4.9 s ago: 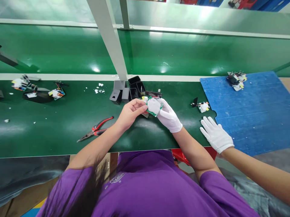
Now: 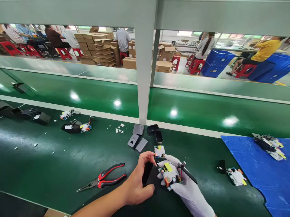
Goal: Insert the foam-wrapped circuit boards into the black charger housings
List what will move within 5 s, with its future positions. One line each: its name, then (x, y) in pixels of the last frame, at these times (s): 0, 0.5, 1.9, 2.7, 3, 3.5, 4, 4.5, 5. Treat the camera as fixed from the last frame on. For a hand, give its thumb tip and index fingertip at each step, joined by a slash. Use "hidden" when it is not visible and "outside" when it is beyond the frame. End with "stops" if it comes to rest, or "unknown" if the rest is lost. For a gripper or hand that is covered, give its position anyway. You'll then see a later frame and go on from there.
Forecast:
foam-wrapped circuit board with plug cap: (169, 174) (165, 177) (177, 169) (154, 169) (158, 171) (170, 178) (168, 184) (165, 187) (165, 188)
left hand: (149, 185)/(154, 157) (156, 182)/(152, 158) (150, 195)/(165, 169) (152, 160)/(161, 165) (154, 164)/(159, 162) (167, 205)/(162, 158) (166, 198)/(163, 167) (165, 199)/(164, 168) (165, 199)/(165, 169)
right hand: (168, 181)/(165, 156) (166, 185)/(162, 161) (177, 178)/(180, 164) (167, 171)/(164, 160) (153, 188)/(161, 158) (168, 184)/(170, 163) (166, 191)/(172, 171) (163, 194)/(170, 176) (165, 193)/(168, 177)

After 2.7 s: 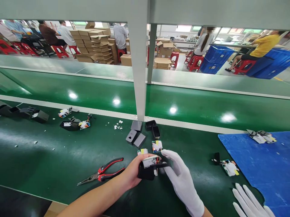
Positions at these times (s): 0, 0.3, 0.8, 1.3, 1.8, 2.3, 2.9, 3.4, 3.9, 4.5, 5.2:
foam-wrapped circuit board with plug cap: (151, 163) (155, 164) (166, 169) (164, 175) (161, 177) (161, 179) (161, 180) (160, 180) (159, 177) (157, 173) (157, 169)
black charger housing: (146, 171) (147, 166) (152, 173) (152, 171) (151, 173) (151, 174) (150, 175) (150, 175) (149, 173) (149, 171) (156, 162)
left hand: (149, 154)/(158, 159) (151, 157)/(157, 156) (163, 194)/(159, 152) (163, 188)/(160, 160) (162, 189)/(161, 161) (161, 189)/(162, 162) (161, 188)/(162, 163) (161, 188)/(162, 163) (161, 187)/(161, 161) (161, 180)/(160, 159) (157, 171)/(158, 153)
right hand: (164, 164)/(160, 154) (151, 180)/(158, 152) (164, 175)/(166, 156) (162, 182)/(168, 163) (159, 184)/(165, 168) (161, 183)/(164, 168) (161, 184)/(165, 170) (161, 184)/(165, 171) (159, 181)/(162, 169) (150, 185)/(155, 151) (154, 173)/(155, 150)

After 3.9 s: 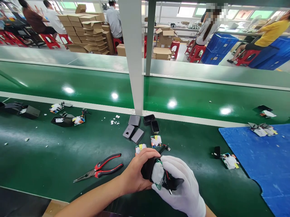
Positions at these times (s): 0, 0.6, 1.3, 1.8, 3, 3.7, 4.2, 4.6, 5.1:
foam-wrapped circuit board with plug cap: (158, 174) (156, 169) (156, 165) (155, 164) (155, 161) (157, 157) (159, 156) hidden hidden
black charger housing: (148, 169) (147, 167) (155, 158) (153, 156) (153, 153) (151, 157) (150, 157) (152, 162) (153, 166)
left hand: (160, 182)/(160, 157) (160, 176)/(158, 155) (156, 167)/(157, 148) (156, 163)/(156, 148) (153, 161)/(151, 155) (159, 167)/(158, 146) (156, 168)/(154, 147) (157, 173)/(158, 150) (160, 180)/(162, 154)
right hand: (158, 178)/(161, 166) (148, 181)/(153, 147) (153, 169)/(154, 145) (151, 167)/(152, 146) (153, 162)/(154, 145) (159, 158)/(156, 148) (167, 153)/(159, 146) (167, 157)/(159, 156) (169, 162)/(160, 161)

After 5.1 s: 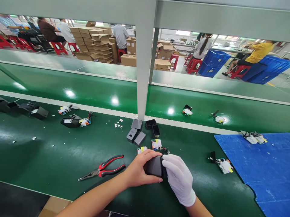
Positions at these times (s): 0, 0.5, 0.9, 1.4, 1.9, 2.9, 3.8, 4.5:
black charger housing: (154, 166) (153, 164) (158, 154) (160, 155) (162, 159) (187, 167) (157, 175) (156, 173)
left hand: (161, 180)/(162, 156) (160, 173)/(160, 151) (156, 169)/(156, 142) (154, 169)/(157, 144) (155, 172)/(159, 147) (153, 160)/(157, 146) (164, 195)/(164, 161) (163, 189)/(166, 161)
right hand: (169, 164)/(161, 161) (165, 164)/(157, 157) (161, 156)/(160, 143) (165, 149)/(157, 143) (164, 150)/(158, 146) (184, 175)/(176, 162) (162, 166)/(155, 154) (162, 168)/(156, 155)

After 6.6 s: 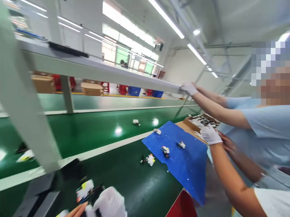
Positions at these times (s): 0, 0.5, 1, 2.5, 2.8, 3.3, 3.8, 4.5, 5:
black charger housing: hidden hidden (113, 177) outside stops
foam-wrapped circuit board with plug cap: outside outside outside outside outside outside outside (81, 199) (73, 214)
black charger housing: (47, 204) (47, 204) (47, 204) (47, 204) (47, 204) (50, 202) (53, 200) outside outside
right hand: (132, 164)/(132, 158) (186, 132)/(183, 131) (105, 186)/(111, 160) (104, 134)/(107, 127) (102, 135)/(109, 126) (89, 208)/(84, 186) outside (91, 202)/(91, 183) (85, 216)/(81, 198)

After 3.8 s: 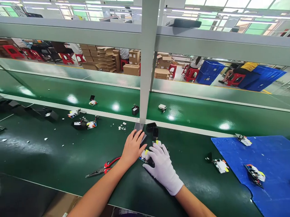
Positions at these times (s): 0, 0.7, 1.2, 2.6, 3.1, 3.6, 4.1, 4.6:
foam-wrapped circuit board with plug cap: (145, 156) (164, 149) (158, 154) (157, 152) (155, 154) (157, 153) (158, 162) (169, 152)
black charger housing: (143, 138) (149, 149) (148, 170) (141, 173) (141, 173) (141, 173) (141, 173) (147, 167)
left hand: (144, 142)/(144, 133) (144, 145)/(149, 138) (150, 151)/(156, 157) (158, 160)/(159, 155) (152, 156)/(159, 162) (152, 156)/(161, 164) (155, 168)/(161, 168) (151, 145)/(156, 151)
right hand: (144, 163)/(146, 156) (164, 155)/(168, 144) (159, 160)/(161, 148) (159, 157)/(160, 142) (154, 167)/(156, 147) (155, 168)/(158, 146) (157, 172)/(159, 158) (165, 160)/(170, 146)

